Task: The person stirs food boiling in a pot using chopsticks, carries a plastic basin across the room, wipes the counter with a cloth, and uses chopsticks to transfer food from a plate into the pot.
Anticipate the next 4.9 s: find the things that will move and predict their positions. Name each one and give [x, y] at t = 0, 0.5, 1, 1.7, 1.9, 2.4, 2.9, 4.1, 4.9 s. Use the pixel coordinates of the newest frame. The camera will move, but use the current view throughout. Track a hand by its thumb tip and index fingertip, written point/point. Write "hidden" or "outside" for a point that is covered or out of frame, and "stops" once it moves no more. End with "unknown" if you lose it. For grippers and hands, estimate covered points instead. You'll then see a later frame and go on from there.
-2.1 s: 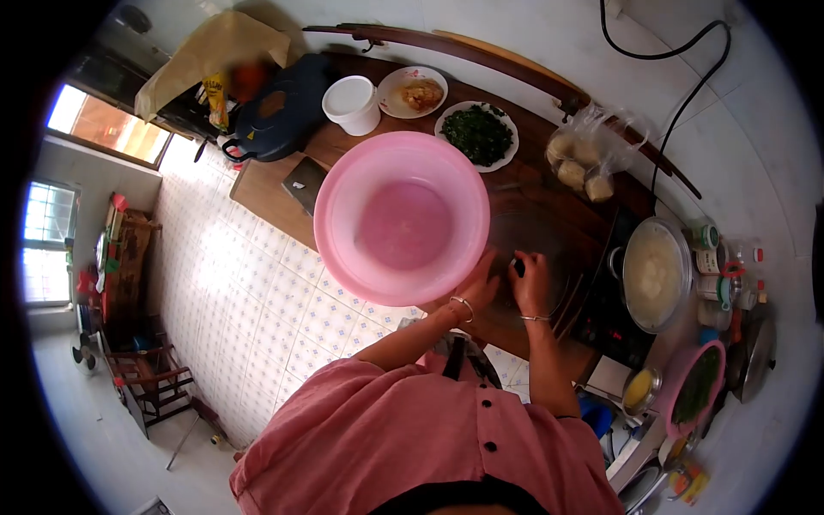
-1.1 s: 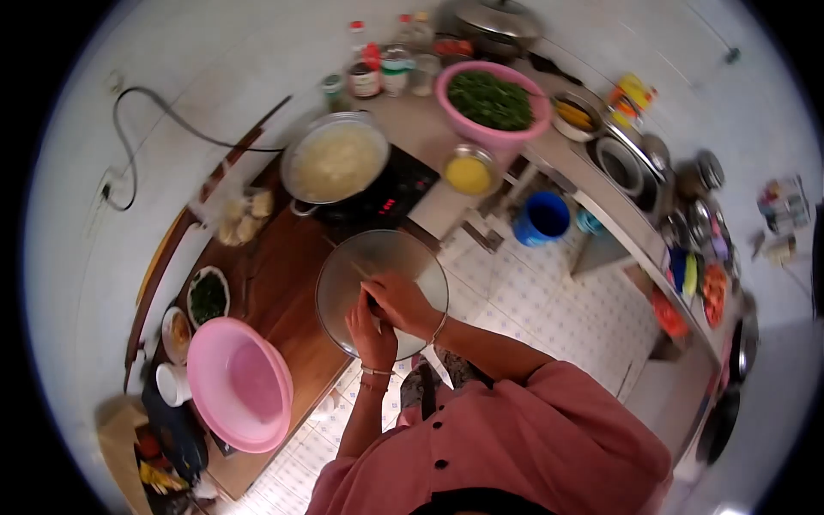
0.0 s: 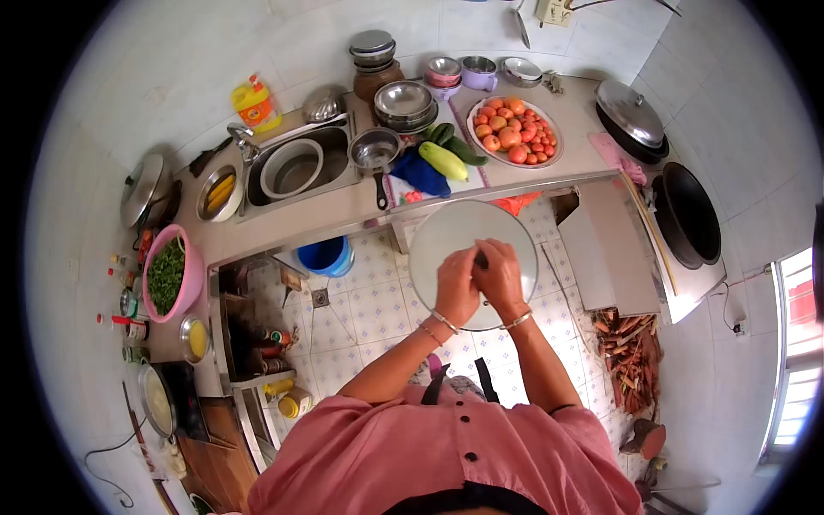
glass pot lid with black knob: [474, 264] [539, 200] [432, 196] [269, 234] [268, 223] [266, 211] [268, 215] [261, 227] [261, 227]
pair of wooden chopsticks: [221, 444] [221, 444] [221, 444] [221, 444] [221, 444] [221, 444] [221, 444] [221, 444] [209, 458]
left hand: [474, 274]/[479, 249] [544, 201]/[547, 179] [437, 204]/[424, 178] [274, 240]/[257, 226] [272, 231]/[257, 217] [271, 218]/[255, 208] [276, 222]/[252, 219] [222, 427]/[215, 440] [220, 464]/[220, 463]
right hand: [475, 262]/[479, 240] [543, 195]/[548, 180] [431, 190]/[424, 171] [266, 232]/[258, 224] [264, 223]/[257, 215] [261, 212]/[253, 203] [266, 219]/[254, 207] [209, 427]/[200, 425] [221, 466]/[213, 468]

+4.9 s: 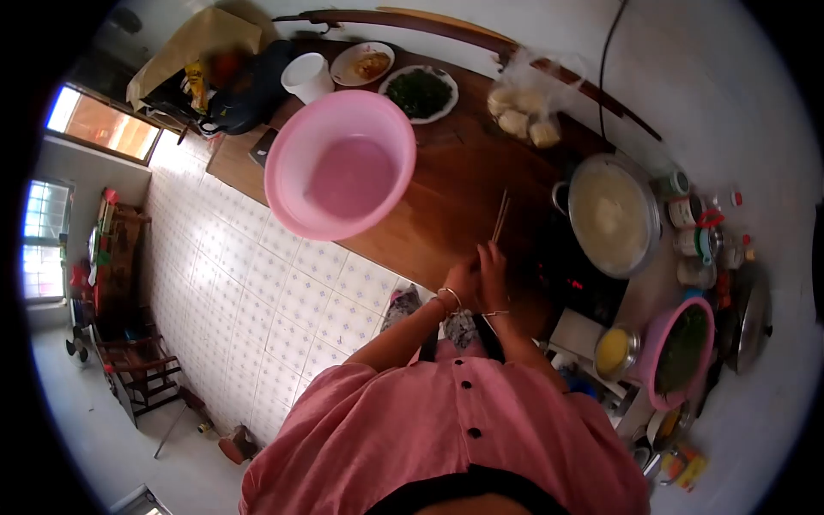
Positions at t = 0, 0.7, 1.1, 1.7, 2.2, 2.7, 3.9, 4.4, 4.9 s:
empty pink plastic basin: [341, 165] [341, 165] [341, 165] [337, 162] [343, 147] [477, 124] [664, 207] [474, 100] [216, 196]
pair of wooden chopsticks: [498, 224] [465, 223] [452, 217] [443, 251] [443, 251] [443, 251] [443, 251] [443, 251] hidden
left hand: [483, 267]/[482, 254] [460, 245]/[459, 249] [446, 239]/[449, 237] [299, 165]/[285, 144] [270, 182]/[266, 151] [353, 152]/[358, 106] [604, 223]/[646, 226] [367, 144]/[352, 84] [184, 249]/[172, 232]
right hand: [479, 264]/[483, 243] [454, 244]/[461, 236] [444, 237]/[451, 234] [409, 151]/[418, 148] [416, 162]/[431, 148] [459, 106]/[472, 86] [668, 243]/[667, 227] [606, 150]/[589, 126] [267, 128]/[276, 110]

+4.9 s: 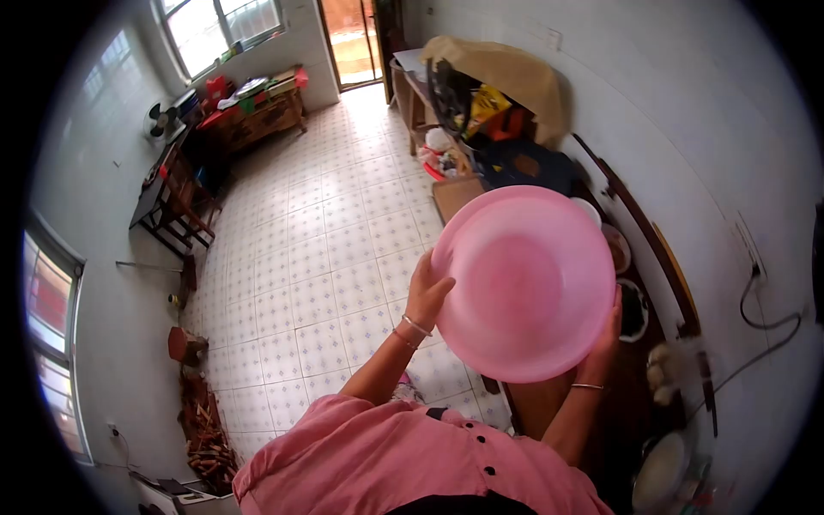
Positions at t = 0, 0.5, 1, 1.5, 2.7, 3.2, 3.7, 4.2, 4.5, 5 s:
empty pink plastic basin: [523, 283] [363, 211] [331, 149] [327, 98] [411, 57] [430, 66] [424, 57] stops
left hand: [451, 282]/[444, 247] [294, 204]/[299, 184] [271, 116]/[277, 127] [283, 84]/[295, 88] [395, 47]/[398, 49] [420, 57]/[423, 60] [432, 26]/[440, 28] [389, 52]/[394, 58] [387, 97]/[384, 108] [424, 194]/[420, 204]
right hand: [619, 307]/[614, 285] [432, 187]/[429, 184] [387, 108]/[375, 112] [364, 75]/[359, 81] [434, 55]/[433, 59] [443, 63]/[445, 67] [437, 38]/[445, 43] [356, 60]/[368, 67] [343, 105]/[355, 115] [359, 201]/[375, 215]

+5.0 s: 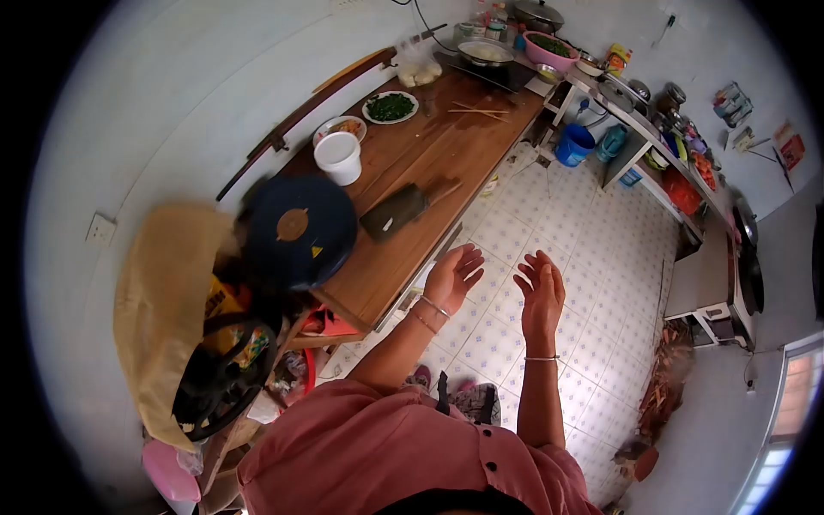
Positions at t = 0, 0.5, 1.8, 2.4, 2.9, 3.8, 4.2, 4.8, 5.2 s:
left hand: [460, 249]/[469, 248] [483, 157]/[482, 157] [422, 130]/[418, 131] [443, 118]/[441, 120] [465, 70]/[462, 71] [487, 40]/[484, 40] [491, 33]/[489, 34] [493, 27]/[491, 25] [489, 23]/[489, 24]
right hand: [549, 265]/[538, 251] [557, 145]/[548, 143] [455, 140]/[449, 139] [457, 143]/[457, 145] [480, 81]/[480, 81] [497, 35]/[494, 32] [496, 29]/[492, 31] stops

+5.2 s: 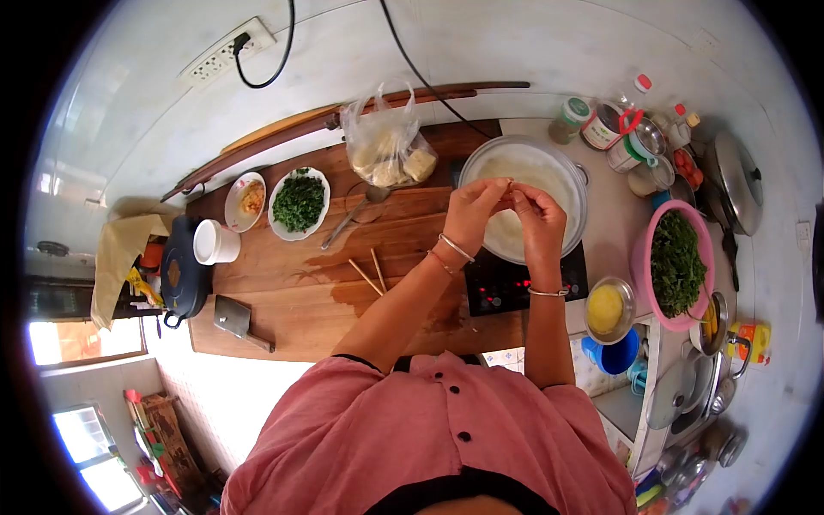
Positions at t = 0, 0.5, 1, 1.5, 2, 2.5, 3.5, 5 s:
pair of wooden chopsticks: [375, 277] [375, 277] [375, 277] [375, 277] [375, 277] [375, 277] [378, 296] [390, 280]
left hand: [501, 183]/[510, 182] [387, 216]/[394, 220] [302, 323]/[305, 329] [316, 313]/[322, 315] [361, 299]/[365, 301] [365, 284]/[370, 286] [391, 315]/[398, 312] [355, 249]/[349, 237]
right hand: [518, 192]/[514, 185] [494, 204]/[497, 196] [500, 223]/[504, 212] [488, 216]/[489, 205] [537, 216]/[542, 203] [385, 287]/[382, 278] [382, 317]/[397, 312] [399, 287]/[398, 285]

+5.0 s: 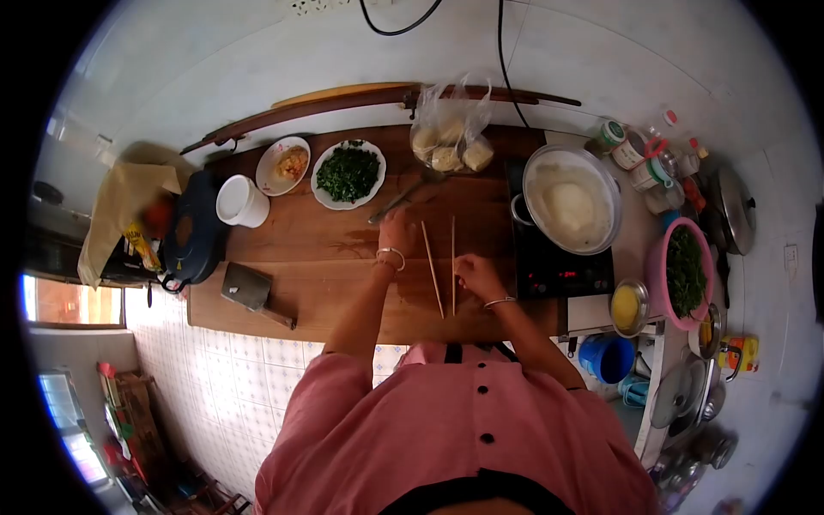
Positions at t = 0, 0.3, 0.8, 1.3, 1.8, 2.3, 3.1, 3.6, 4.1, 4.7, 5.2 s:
long metal spoon: [404, 196] [411, 189] [447, 213] [568, 207] [639, 213] [602, 192] [635, 193] [615, 231] [607, 196] [611, 181] [577, 194]
left hand: [413, 225]/[407, 212] [405, 207]/[401, 195] [453, 221]/[450, 224] [575, 223]/[577, 219] [547, 202]/[546, 198] [534, 203]/[533, 199] [539, 205]/[539, 202] [539, 209]/[539, 208] [529, 205]/[529, 204] stops
right hand: [458, 265]/[455, 264] [463, 267]/[459, 269] [466, 252]/[470, 229] [596, 226]/[584, 219] [652, 213]/[647, 211] [618, 188]/[610, 192] [652, 190]/[642, 195] [633, 226]/[623, 228] [629, 192]/[617, 200] [625, 174]/[616, 179] [589, 189]/[582, 191]

